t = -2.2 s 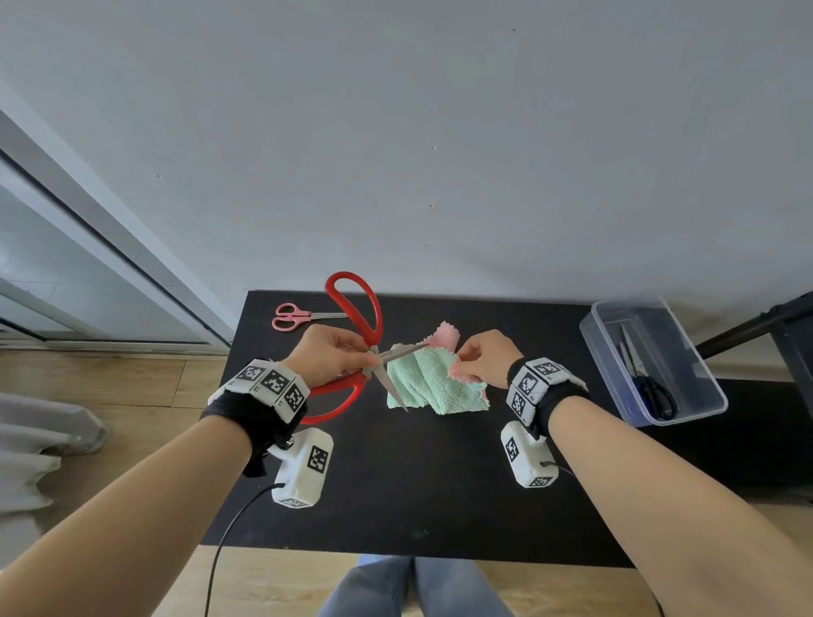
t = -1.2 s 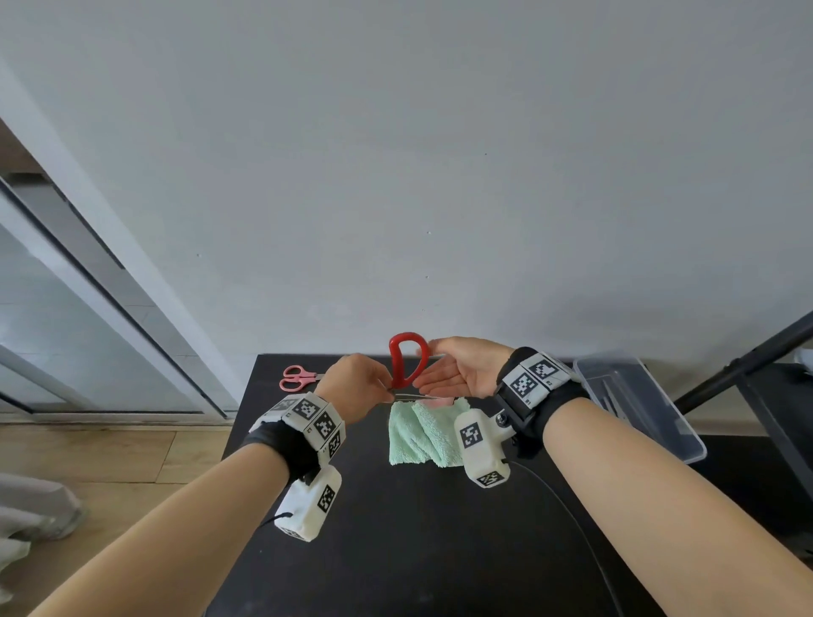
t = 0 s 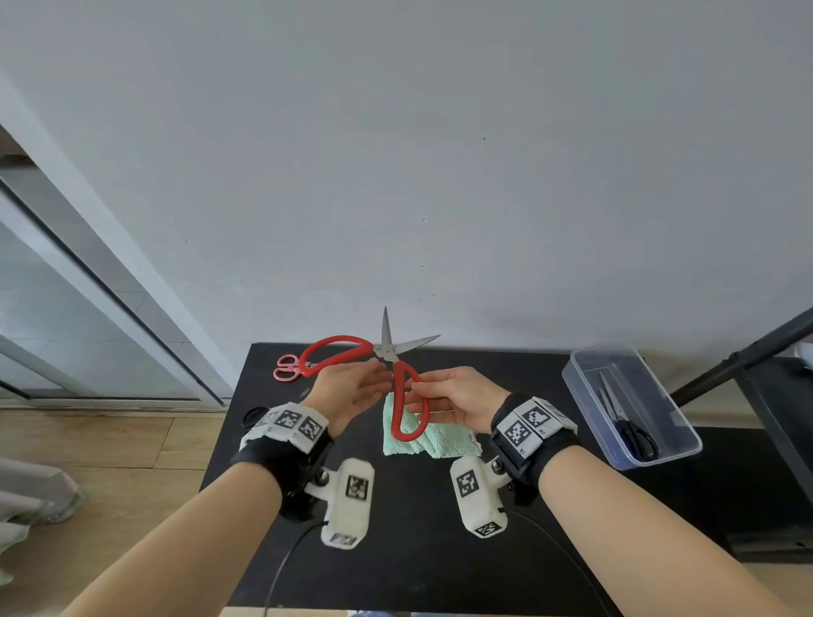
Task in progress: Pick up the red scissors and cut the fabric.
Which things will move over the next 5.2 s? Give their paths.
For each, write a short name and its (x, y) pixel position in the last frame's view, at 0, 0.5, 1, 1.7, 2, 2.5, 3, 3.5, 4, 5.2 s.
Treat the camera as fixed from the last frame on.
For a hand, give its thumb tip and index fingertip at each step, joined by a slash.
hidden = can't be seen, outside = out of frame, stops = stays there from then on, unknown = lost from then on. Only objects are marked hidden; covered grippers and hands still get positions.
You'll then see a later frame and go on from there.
large red-handled scissors: (382, 356) (388, 367) (393, 398) (396, 411) (405, 391) (406, 363) (404, 363) (387, 362) stops
light green cloth: (429, 433) (429, 433) (429, 433) (445, 400) (453, 387) (440, 394) (427, 402) (426, 405) (409, 405) (420, 415)
left hand: (378, 360)/(390, 365) (388, 361)/(394, 362) (397, 393)/(394, 392) (401, 408)/(398, 411) (411, 392)/(408, 391) (414, 365)/(410, 367) (411, 362)/(407, 364) (390, 361)/(387, 363) stops
right hand: (410, 388)/(402, 386) (407, 410)/(401, 405) (474, 402)/(473, 398) (457, 394)/(456, 391) (442, 374)/(443, 377) (418, 365)/(422, 363) (415, 368)/(417, 374) (433, 378)/(433, 378) (412, 364)/(410, 362) (431, 386)/(431, 384)

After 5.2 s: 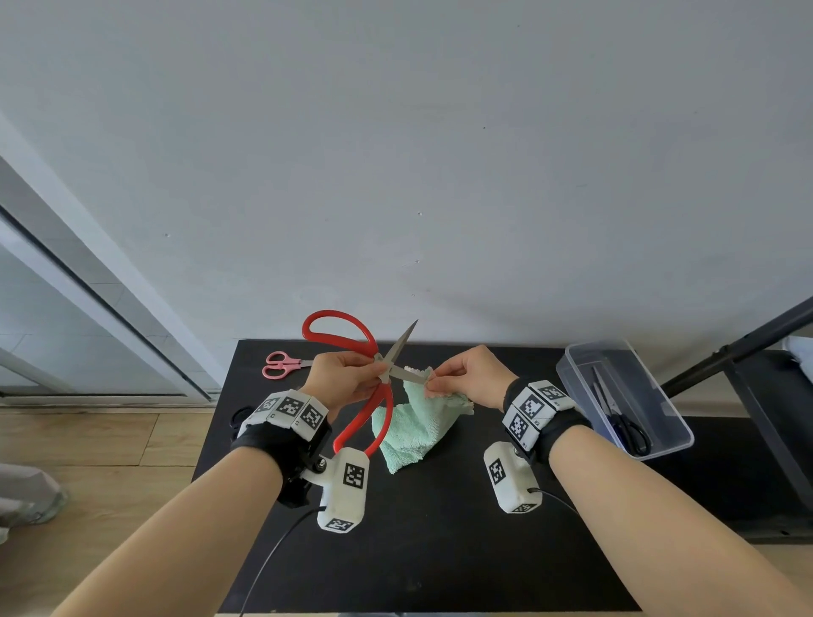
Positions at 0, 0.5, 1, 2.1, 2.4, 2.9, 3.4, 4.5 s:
large red-handled scissors: (380, 366) (373, 389) (386, 394) (351, 389) (372, 398) (378, 395) (369, 394) (352, 344)
light green cloth: (419, 422) (426, 411) (409, 429) (439, 423) (409, 430) (402, 450) (405, 446) (409, 443)
left hand: (386, 365)/(383, 368) (382, 392)/(379, 395) (394, 396)/(390, 399) (359, 386)/(357, 390) (378, 400)/(376, 404) (386, 390)/(381, 392) (376, 389)/(375, 393) (362, 342)/(360, 345)
right hand: (427, 386)/(426, 384) (444, 352)/(442, 352) (397, 396)/(395, 390) (456, 365)/(458, 369) (403, 372)/(405, 372) (386, 397)/(388, 391) (404, 392)/(403, 389) (404, 397)/(407, 382)

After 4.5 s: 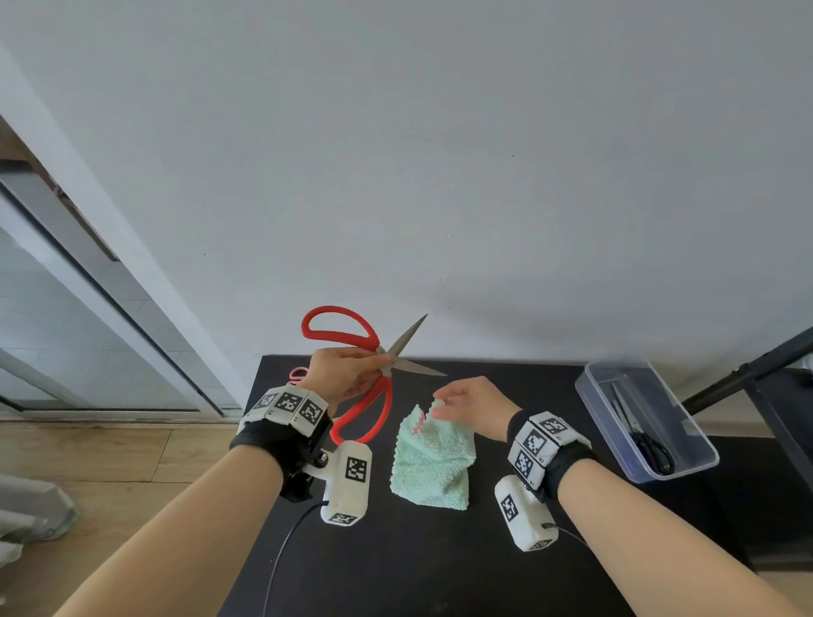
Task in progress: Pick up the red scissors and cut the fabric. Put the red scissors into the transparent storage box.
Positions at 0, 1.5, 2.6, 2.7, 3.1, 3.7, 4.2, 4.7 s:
large red-handled scissors: (380, 360) (403, 363) (409, 374) (415, 372) (474, 400) (619, 403) (635, 421) (623, 427)
left hand: (390, 358)/(388, 361) (336, 379)/(342, 371) (369, 410)/(370, 391) (382, 411)/(381, 391) (458, 446)/(449, 424) (578, 408)/(578, 407) (600, 416)/(598, 413) (602, 418)/(603, 414)
right hand: (430, 413)/(431, 399) (421, 403)/(417, 395) (422, 395)/(426, 383) (417, 393)/(430, 380) (461, 425)/(484, 399) (630, 419)/(639, 402) (652, 432)/(657, 420) (636, 436)/(644, 420)

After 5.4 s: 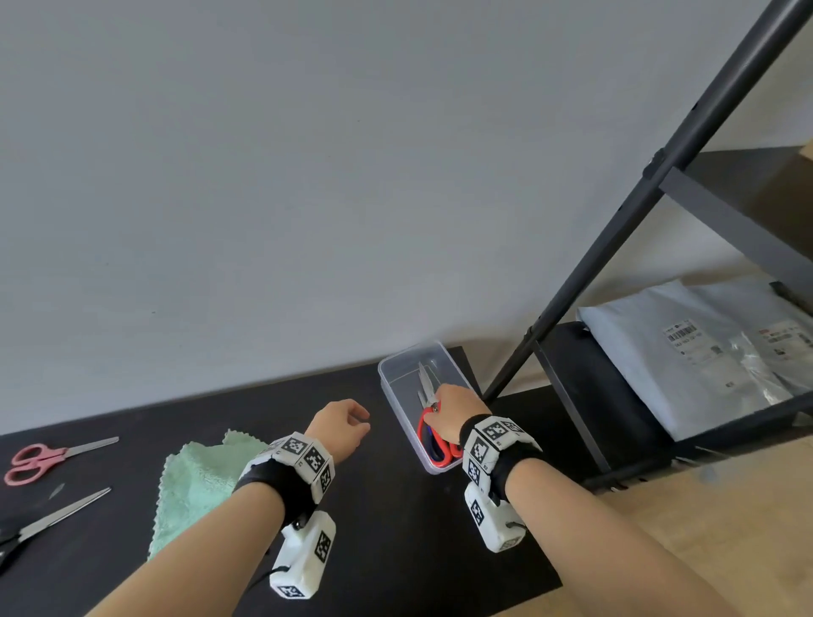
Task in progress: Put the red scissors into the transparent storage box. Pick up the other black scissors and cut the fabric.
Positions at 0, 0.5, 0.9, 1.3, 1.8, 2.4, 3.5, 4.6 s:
black-handled scissors: (28, 532) (28, 532) (28, 532) (28, 532) (58, 534) (68, 540) (138, 417) (159, 398)
left hand: (363, 423)/(367, 419) (223, 455)/(230, 453) (60, 511)/(69, 508) outside outside outside (55, 459)/(45, 452) (59, 411)/(72, 407)
right hand: (425, 409)/(435, 407) (297, 440)/(312, 432) (156, 480)/(176, 467) (67, 519)/(89, 508) (71, 509)/(71, 495) (79, 509)/(81, 502) (137, 409)/(170, 398) (124, 434)/(118, 435)

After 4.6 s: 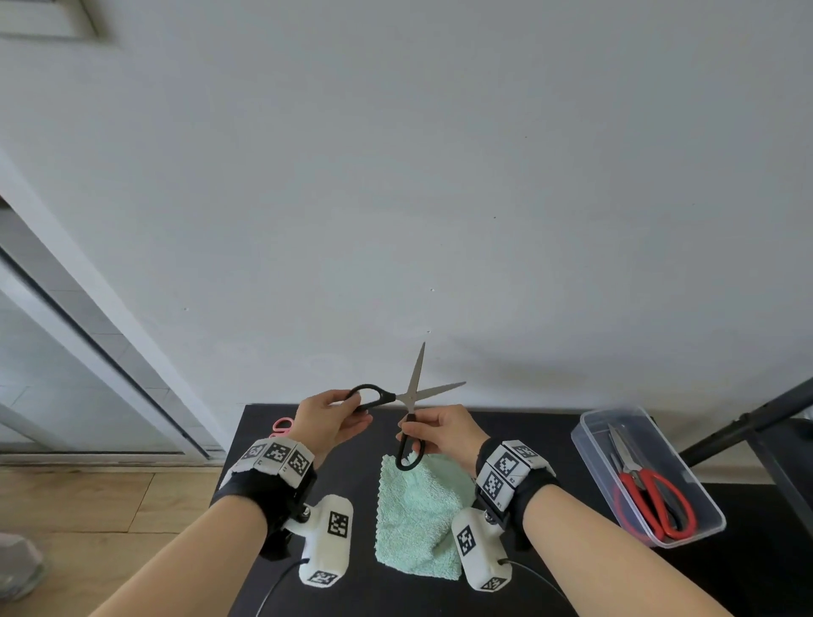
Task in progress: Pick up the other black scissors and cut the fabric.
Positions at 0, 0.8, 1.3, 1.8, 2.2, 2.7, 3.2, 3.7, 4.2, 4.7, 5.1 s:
light green cloth: (423, 514) (423, 514) (423, 514) (421, 510) (419, 509) (415, 517) (411, 527) (415, 517) (413, 525) (410, 528) (406, 529)
black-handled scissors: (405, 402) (389, 413) (374, 458) (377, 490) (377, 497) (381, 504) (382, 505) (390, 472) (395, 452) stops
left hand: (360, 397)/(363, 395) (394, 410)/(394, 413) (379, 456)/(378, 456) (383, 488)/(380, 487) (382, 494)/(377, 494) (381, 500)/(375, 499) (382, 502)/(378, 503) (391, 464)/(389, 459) (401, 437)/(398, 437) (403, 445)/(401, 443) (397, 444)/(395, 443)
right hand: (403, 428)/(399, 428) (390, 444)/(384, 440) (438, 481)/(441, 472) (449, 484)/(465, 467) (449, 478)/(474, 474) (445, 487)/(449, 494) (443, 498)/(451, 488) (454, 457)/(433, 448) (402, 441)/(413, 443) (401, 452)/(402, 452) (398, 454)/(400, 452)

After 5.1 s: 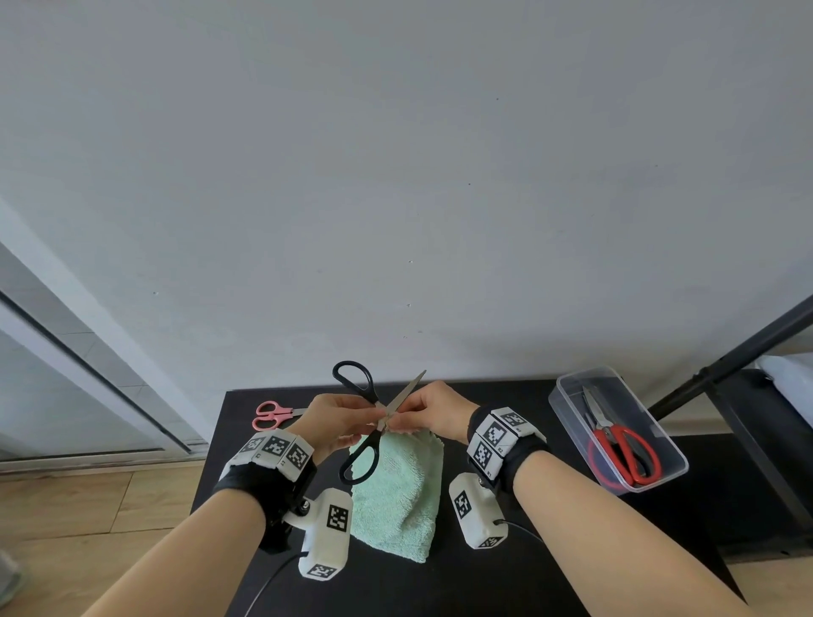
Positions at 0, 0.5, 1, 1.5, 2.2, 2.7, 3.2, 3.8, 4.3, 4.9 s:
light green cloth: (398, 494) (402, 488) (415, 482) (417, 484) (411, 472) (403, 479) (407, 480) (419, 474) (407, 466) (387, 466)
black-handled scissors: (382, 416) (377, 406) (385, 402) (385, 402) (370, 401) (371, 406) (378, 406) (374, 390) (356, 382) (375, 385)
left hand: (384, 415)/(382, 415) (379, 403)/(376, 406) (386, 399)/(383, 400) (384, 401)/(382, 403) (370, 398)/(368, 400) (375, 402)/(375, 405) (383, 401)/(381, 405) (377, 384)/(375, 388) (359, 378)/(357, 379) (376, 384)/(378, 382)
right hand: (385, 424)/(387, 422) (388, 413)/(389, 413) (410, 411)/(408, 412) (415, 415)/(417, 415) (408, 398)/(409, 398) (384, 397)/(390, 413) (390, 407)/(390, 408) (410, 400)/(409, 401) (409, 396)/(405, 396) (385, 389)/(382, 389)

